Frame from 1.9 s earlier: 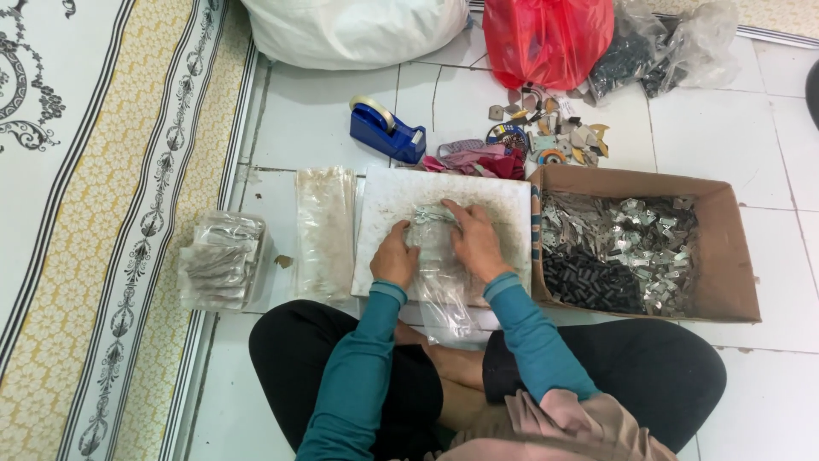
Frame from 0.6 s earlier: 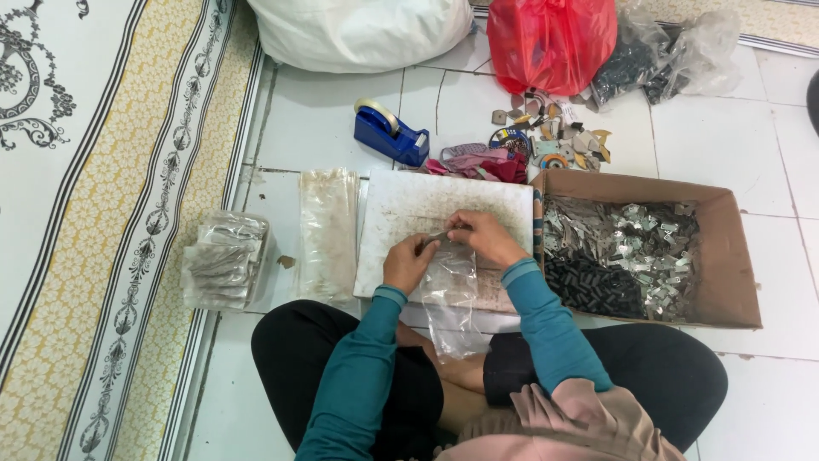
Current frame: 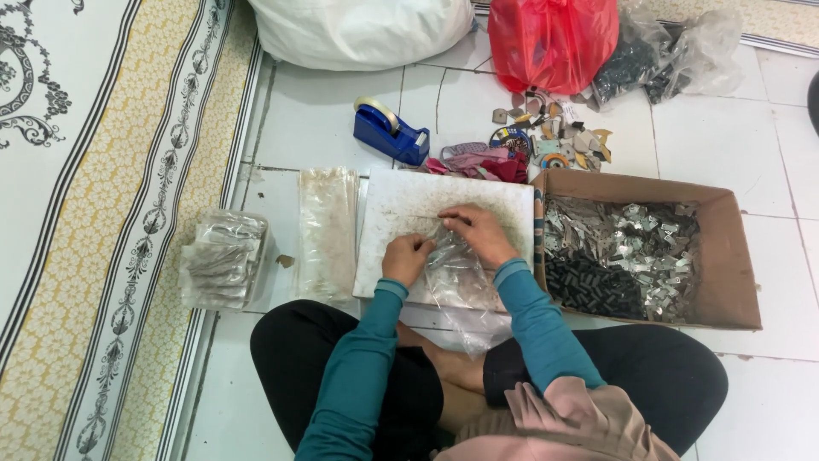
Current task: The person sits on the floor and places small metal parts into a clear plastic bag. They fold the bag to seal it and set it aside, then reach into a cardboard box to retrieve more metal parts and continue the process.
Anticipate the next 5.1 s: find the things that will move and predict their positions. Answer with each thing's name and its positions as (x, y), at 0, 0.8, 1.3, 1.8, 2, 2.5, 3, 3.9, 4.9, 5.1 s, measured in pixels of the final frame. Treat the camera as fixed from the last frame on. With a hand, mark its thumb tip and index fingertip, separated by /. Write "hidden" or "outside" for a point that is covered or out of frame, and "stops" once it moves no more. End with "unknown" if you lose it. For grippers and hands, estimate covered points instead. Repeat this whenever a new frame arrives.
clear plastic bag of metal parts: (461, 284) (456, 280) (448, 273) (455, 279) (457, 280) (454, 279) (450, 274) (454, 276) (449, 270) (448, 268)
left hand: (433, 243)/(431, 249) (430, 249)/(429, 237) (436, 278)/(438, 273) (436, 274)/(438, 271) (440, 271)/(444, 260) (441, 272)/(438, 250) (421, 308)/(436, 275) (437, 295)/(451, 273) (436, 300)/(439, 299) (438, 300)/(439, 300)
right hand: (442, 221)/(439, 215) (468, 253)/(458, 243) (457, 263)/(438, 257) (478, 255)/(463, 240) (476, 262)/(456, 253) (476, 261)/(457, 248) (490, 305)/(462, 281) (473, 310)/(473, 285) (495, 305)/(484, 285) (487, 311)/(485, 308)

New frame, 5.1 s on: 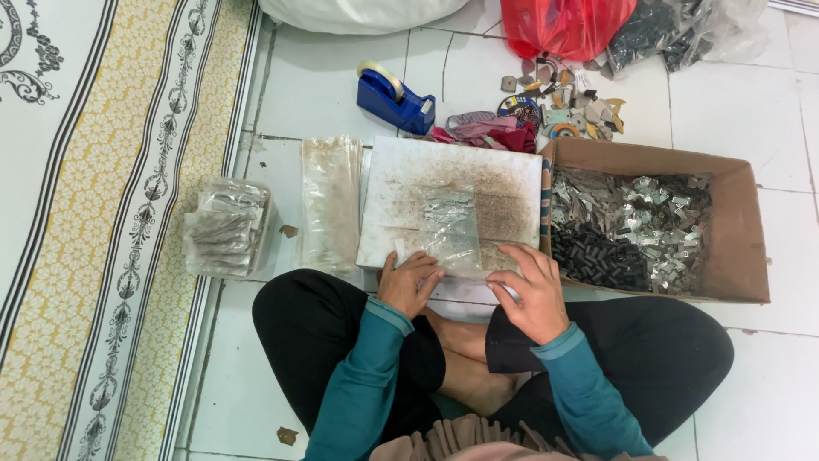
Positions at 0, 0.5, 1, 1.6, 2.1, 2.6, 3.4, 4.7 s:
clear plastic bag of metal parts: (452, 239) (454, 245) (451, 236) (451, 241) (450, 239) (451, 234) (452, 222) (452, 226)
left hand: (441, 272)/(442, 272) (443, 273)/(445, 271) (439, 273)/(444, 269) (435, 286)/(454, 270) (445, 280)/(453, 274) (440, 275)/(445, 268) (488, 261)/(479, 262) (429, 243)/(422, 237)
right hand: (490, 283)/(489, 279) (468, 304)/(472, 254) (475, 282)/(472, 270) (483, 294)/(475, 285) (509, 281)/(499, 266) (478, 269)/(478, 266) (481, 272)/(478, 270) (480, 250)/(489, 221)

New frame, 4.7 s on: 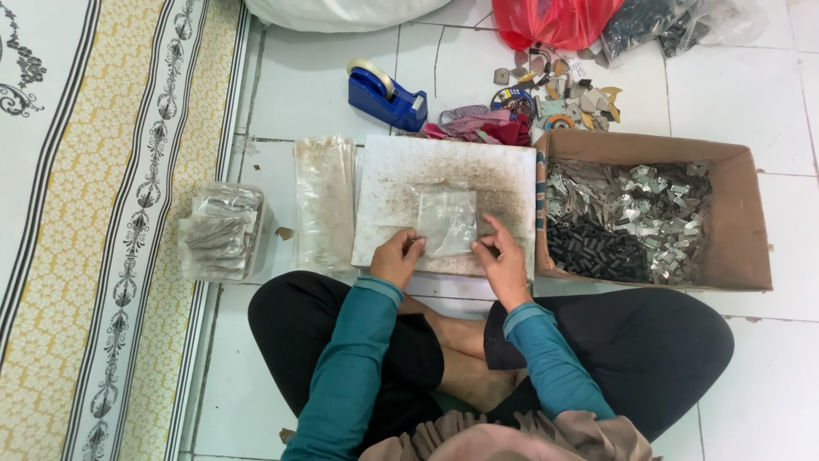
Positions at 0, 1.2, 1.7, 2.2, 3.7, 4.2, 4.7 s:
left hand: (423, 240)/(417, 234) (446, 271)/(445, 244) (433, 273)/(444, 255) (425, 274)/(440, 253) (421, 251)/(420, 232) (414, 257)/(409, 229) (458, 285)/(452, 245)
right hand: (474, 246)/(482, 216) (473, 264)/(463, 245) (473, 270)/(466, 257) (467, 276)/(467, 253) (474, 263)/(483, 221) (477, 261)/(471, 232) (476, 260)/(470, 240)

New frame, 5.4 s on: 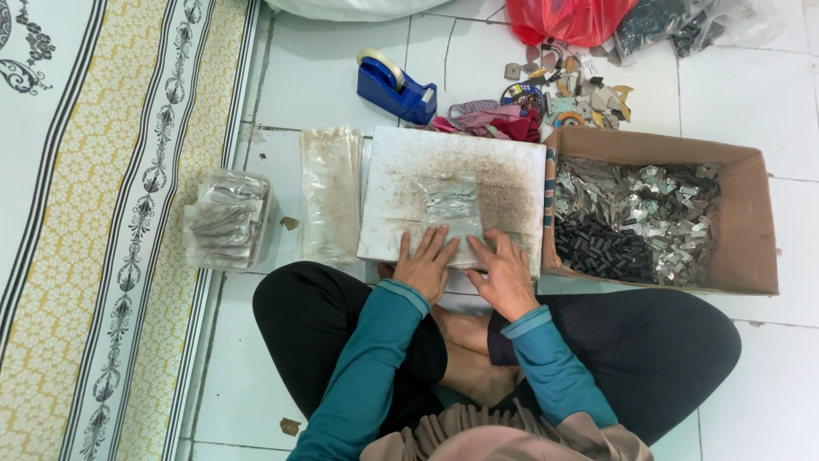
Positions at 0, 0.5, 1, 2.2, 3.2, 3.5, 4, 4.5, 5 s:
clear plastic bag of metal parts: (453, 219) (453, 217) (452, 214) (451, 209) (451, 207) (449, 200) (456, 145) (451, 203) (451, 206)
left hand: (446, 266)/(458, 238) (446, 254)/(450, 235) (437, 249)/(440, 242) (444, 248)/(452, 236) (439, 234)/(445, 223) (434, 222)/(436, 215) (436, 149)/(435, 146) (435, 234)/(440, 229) (442, 232)/(441, 215)
right hand: (467, 272)/(470, 238) (474, 250)/(473, 243) (470, 250)/(471, 243) (467, 228)/(468, 225) (464, 229)/(463, 225) (470, 216)/(472, 211) (476, 141)/(476, 131) (478, 227)/(470, 220) (470, 236)/(472, 219)

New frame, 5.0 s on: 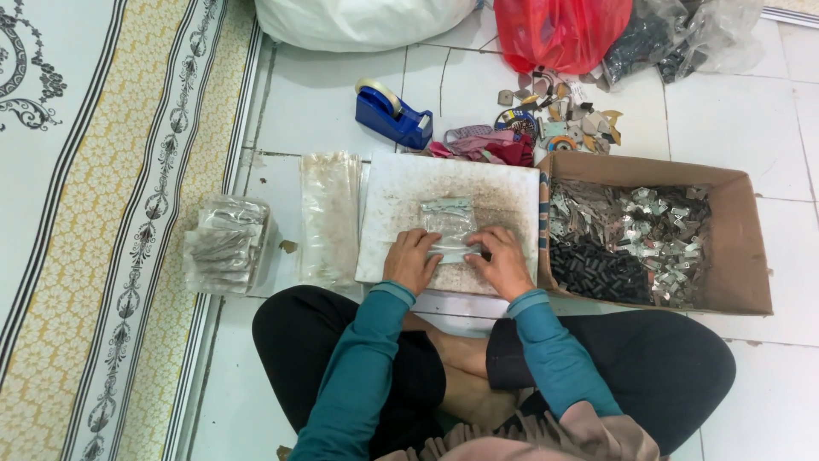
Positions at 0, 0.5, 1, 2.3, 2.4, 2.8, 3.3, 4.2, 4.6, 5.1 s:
left hand: (439, 255)/(438, 238) (443, 246)/(443, 240) (430, 234)/(433, 224) (433, 235)/(437, 231) (431, 235)/(435, 229) (429, 227)/(426, 226) (430, 226)/(427, 212) (466, 250)/(453, 217) stops
right hand: (466, 258)/(469, 242) (466, 247)/(466, 239) (464, 235)/(467, 227) (465, 237)/(468, 229) (466, 237)/(467, 231) (467, 222)/(468, 223) (464, 219)/(472, 219) (467, 199)/(470, 196) (446, 131)/(443, 128) (423, 119)/(425, 115)

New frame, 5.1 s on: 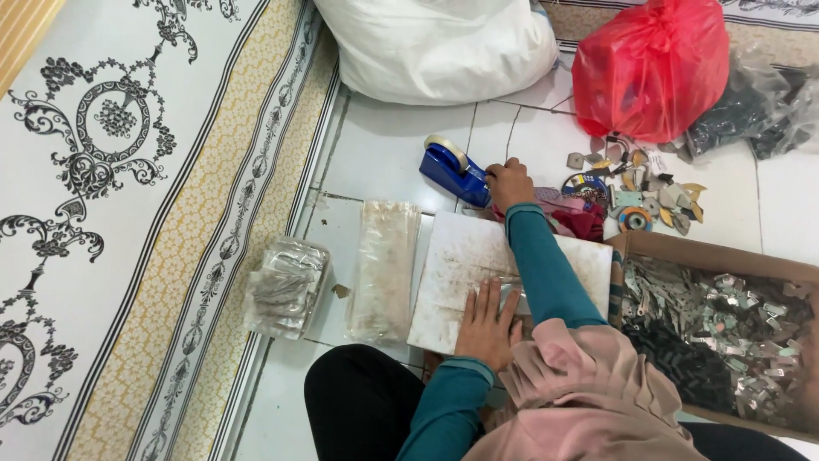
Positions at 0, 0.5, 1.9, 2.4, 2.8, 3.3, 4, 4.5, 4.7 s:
strip of clear adhesive tape: hidden (481, 175) (518, 206) (514, 282) (507, 284) hidden hidden hidden hidden
right hand: (487, 176)/(490, 171) (487, 176)/(490, 176) (523, 207)/(521, 199) (520, 289)/(521, 279) (512, 291)/(512, 284) (509, 290)/(527, 272) (509, 293)/(509, 282) (535, 301)/(544, 298) (526, 306)/(534, 307)

